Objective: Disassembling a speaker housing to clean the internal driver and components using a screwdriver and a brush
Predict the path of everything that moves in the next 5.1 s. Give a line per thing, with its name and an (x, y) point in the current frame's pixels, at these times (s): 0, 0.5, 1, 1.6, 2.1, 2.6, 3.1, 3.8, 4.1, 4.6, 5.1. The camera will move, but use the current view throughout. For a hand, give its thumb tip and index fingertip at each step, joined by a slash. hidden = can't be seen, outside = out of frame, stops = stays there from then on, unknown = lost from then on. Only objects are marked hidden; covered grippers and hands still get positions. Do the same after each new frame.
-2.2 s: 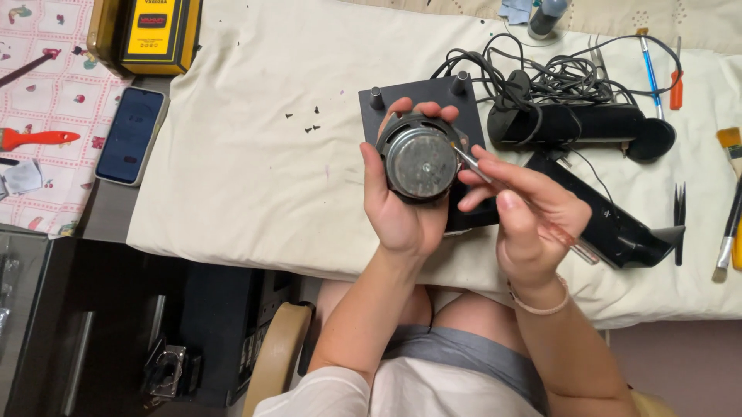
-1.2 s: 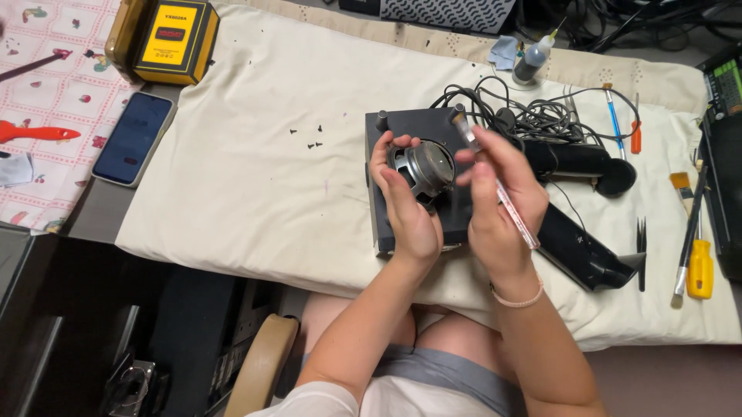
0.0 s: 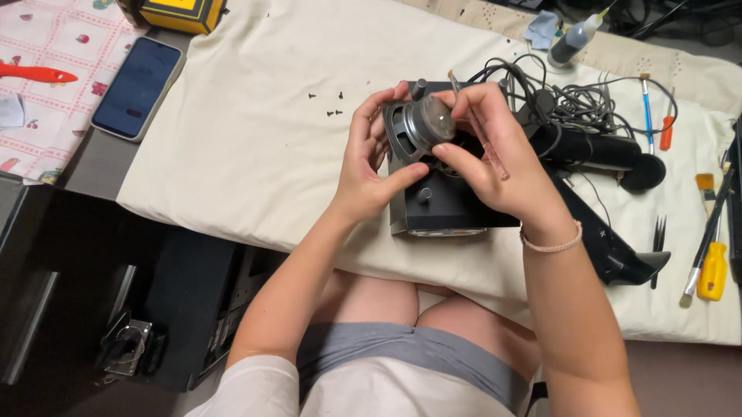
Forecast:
small brush with clear pink handle: (479, 126) (514, 177) (490, 183) (496, 189) (483, 70) (446, 34) (488, 46) (556, 89) (710, 71) outside (505, 184)
left hand: (428, 169)/(390, 90) (418, 167)/(377, 109) (419, 171)/(372, 107) (429, 173)/(371, 100) (440, 173)/(375, 98) (437, 172)/(383, 100) (410, 163)/(372, 100) (430, 169)/(389, 107) (433, 169)/(384, 104) (435, 166)/(397, 99) (449, 177)/(410, 105)
right hand: (434, 146)/(457, 118) (492, 151)/(470, 132) (447, 169)/(443, 160) (453, 167)/(446, 161) (435, 113)/(420, 119) (415, 79)/(410, 87) (444, 83)/(434, 90) (458, 119)/outside (537, 85)/outside outside (461, 159)/(449, 148)

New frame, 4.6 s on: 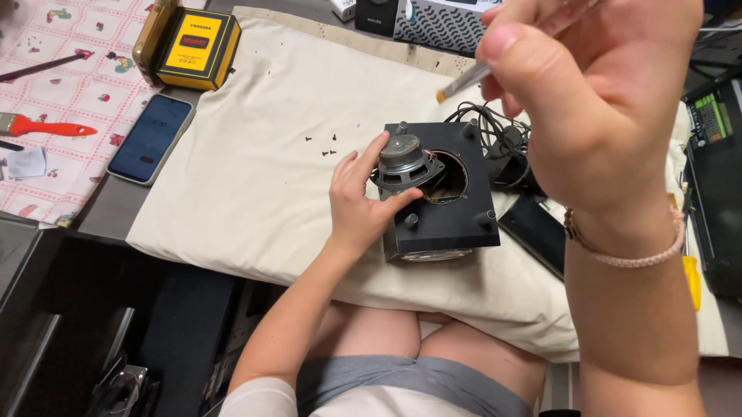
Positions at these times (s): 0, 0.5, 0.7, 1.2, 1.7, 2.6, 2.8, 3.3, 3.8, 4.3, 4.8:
round metal speaker driver: (406, 162) (410, 169) (410, 170) (412, 170) (409, 172) (396, 161) (397, 160) (398, 160) (391, 166) (388, 169) (399, 172)
small brush with clear pink handle: (527, 41) (480, 205) (476, 213) (481, 220) (491, 203) (493, 169) (492, 167) (493, 170) (483, 167) (475, 169) (481, 162)
left hand: (421, 194)/(385, 138) (434, 203)/(396, 143) (435, 204)/(397, 143) (435, 202)/(399, 145) (435, 203)/(397, 144) (404, 193)/(390, 132) (405, 193)/(393, 133) (402, 192)/(401, 142) (373, 197)/(384, 150) (374, 202)/(385, 153) (405, 214)/(377, 136)
right hand: (493, 34)/(499, 31) (442, 186)/(431, 177) (436, 195)/(431, 190) (437, 203)/(431, 201) (446, 190)/(441, 189) (445, 172)/(433, 169) (445, 173)/(434, 172) (444, 175)/(434, 174) (438, 167)/(427, 163) (435, 170)/(422, 165) (436, 173)/(424, 171)

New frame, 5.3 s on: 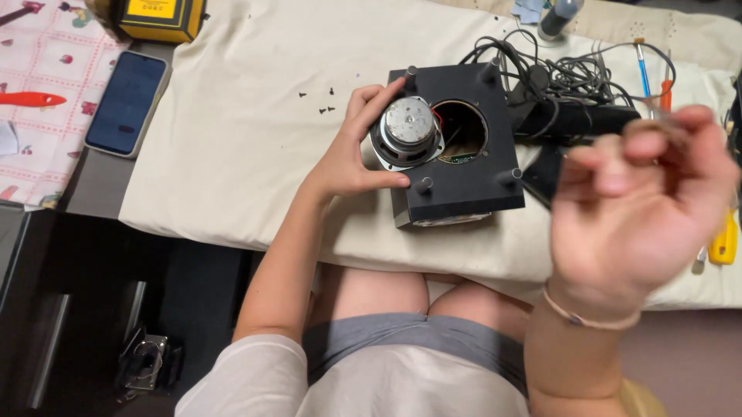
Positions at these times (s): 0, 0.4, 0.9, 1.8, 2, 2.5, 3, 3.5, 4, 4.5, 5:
round metal speaker driver: (407, 131) (413, 125) (420, 128) (441, 134) (445, 132) (443, 133) (442, 133) (441, 132) (431, 131) stops
small brush with clear pink handle: (665, 122) (607, 194) (476, 167) (482, 226) (477, 221) (473, 217) (470, 221) (484, 221) (476, 115) (459, 119) (465, 120)
left hand: (409, 180)/(401, 81) (400, 166)/(398, 94) (404, 161)/(396, 114) (427, 168)/(420, 117) (424, 166)/(417, 118) (425, 166)/(415, 119) (427, 165)/(415, 119) (414, 165)/(412, 115) (421, 169)/(406, 112) (417, 168)/(404, 113) (415, 167)/(403, 114)
right hand: (685, 128)/(668, 117) (627, 200)/(617, 165) (458, 160)/(444, 147) (474, 217)/(481, 218) (469, 215)/(478, 216) (466, 212)/(472, 214) (465, 210)/(467, 215) (477, 212)/(485, 205) (442, 127)/(449, 123) (428, 124)/(447, 124) (428, 124)/(448, 127)

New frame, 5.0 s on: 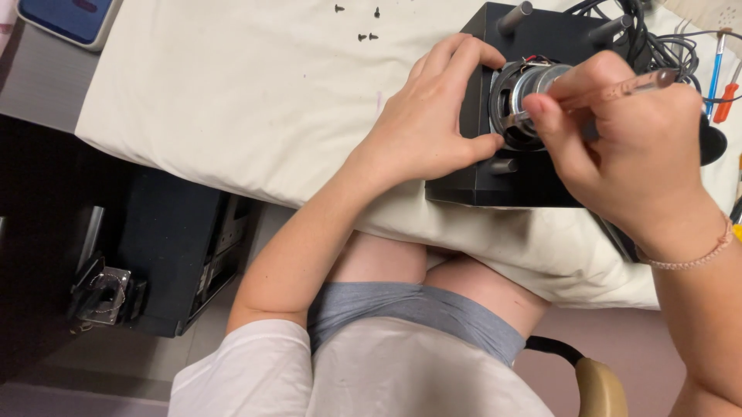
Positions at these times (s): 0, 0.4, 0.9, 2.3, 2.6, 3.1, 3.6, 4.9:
round metal speaker driver: (527, 102) (525, 101) (533, 100) (603, 44) (546, 43) (543, 52) (548, 52) (592, 66)
small brush with clear pink handle: (589, 98) (599, 84) outside outside (676, 160) (610, 173) (604, 178) (677, 165)
left hand: (494, 143)/(499, 70) (496, 143)/(501, 67) (497, 143)/(502, 51) outside/(657, 36) outside/(590, 22) outside/(579, 4) outside/(582, 28) outside/(624, 21)
right hand: (535, 92)/(559, 102) (549, 71)/(574, 82) outside/(589, 1) outside (688, 148)/(675, 87) (593, 153)/(594, 145) (588, 157)/(586, 152) (642, 139)/(626, 134)

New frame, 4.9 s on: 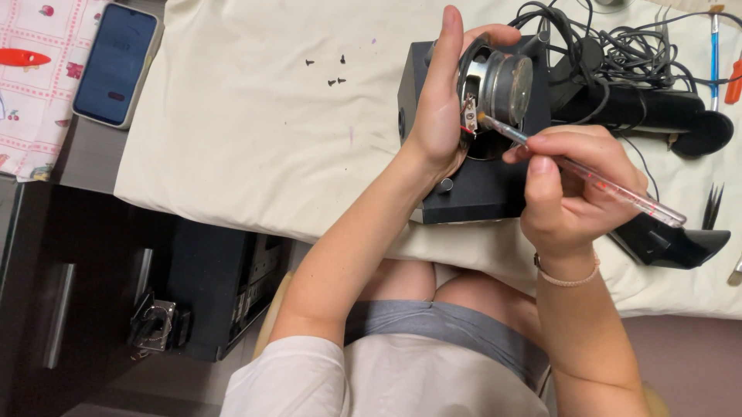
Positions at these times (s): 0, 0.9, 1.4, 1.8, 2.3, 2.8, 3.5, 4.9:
round metal speaker driver: (493, 89) (500, 100) (498, 103) (505, 109) (502, 118) (492, 113) (484, 102) (487, 71)
small brush with clear pink handle: (582, 170) (651, 81) (621, 85) (645, 55) (667, 59) (658, 98) (620, 162) (552, 184)
left hand: (449, 13)/(517, 45) (462, 15)/(546, 26) (457, 11)/(546, 23) (462, 26)/(550, 38) (490, 59)/(563, 55) (478, 52)/(561, 57) (464, 43)/(541, 39) (450, 23)/(491, 29)
right hand: (542, 150)/(534, 146) (588, 72)/(574, 75) (563, 77)/(552, 74) (586, 48)/(574, 51) (611, 47)/(599, 51) (605, 79)/(607, 76) (606, 124)/(590, 121) (534, 152)/(527, 161)

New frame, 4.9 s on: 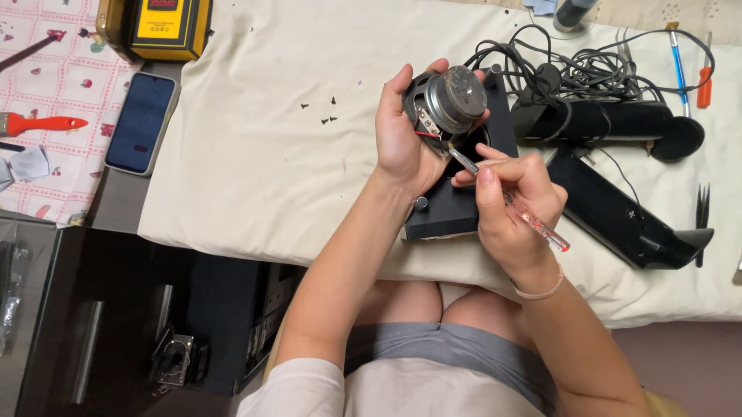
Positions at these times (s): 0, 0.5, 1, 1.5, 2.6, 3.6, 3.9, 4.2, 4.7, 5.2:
round metal speaker driver: (448, 104) (455, 104) (445, 109) (452, 116) (470, 147) (448, 116) (449, 116) (446, 118) (458, 113) (499, 79)
small brush with clear pink handle: (508, 197) (486, 195) (505, 205) (564, 204) (560, 73) (530, 61) (521, 86) (529, 105) (564, 117) (627, 85)
left hand: (411, 68)/(445, 70) (417, 68)/(448, 69) (412, 81)/(459, 67) (409, 82)/(487, 68) (448, 59)/(506, 86) (404, 60)/(471, 49) (389, 64)/(463, 56) (367, 74)/(441, 59) (414, 70)/(430, 61) (453, 73)/(486, 74)
right hand: (488, 170)/(486, 179) (458, 179)/(466, 170) (481, 180)/(482, 177) (535, 171)/(537, 169) (498, 81)/(491, 95) (471, 59)/(459, 70) (463, 76)/(452, 89) (465, 97)/(448, 112) (528, 101)/(533, 92) (496, 97)/(542, 39)

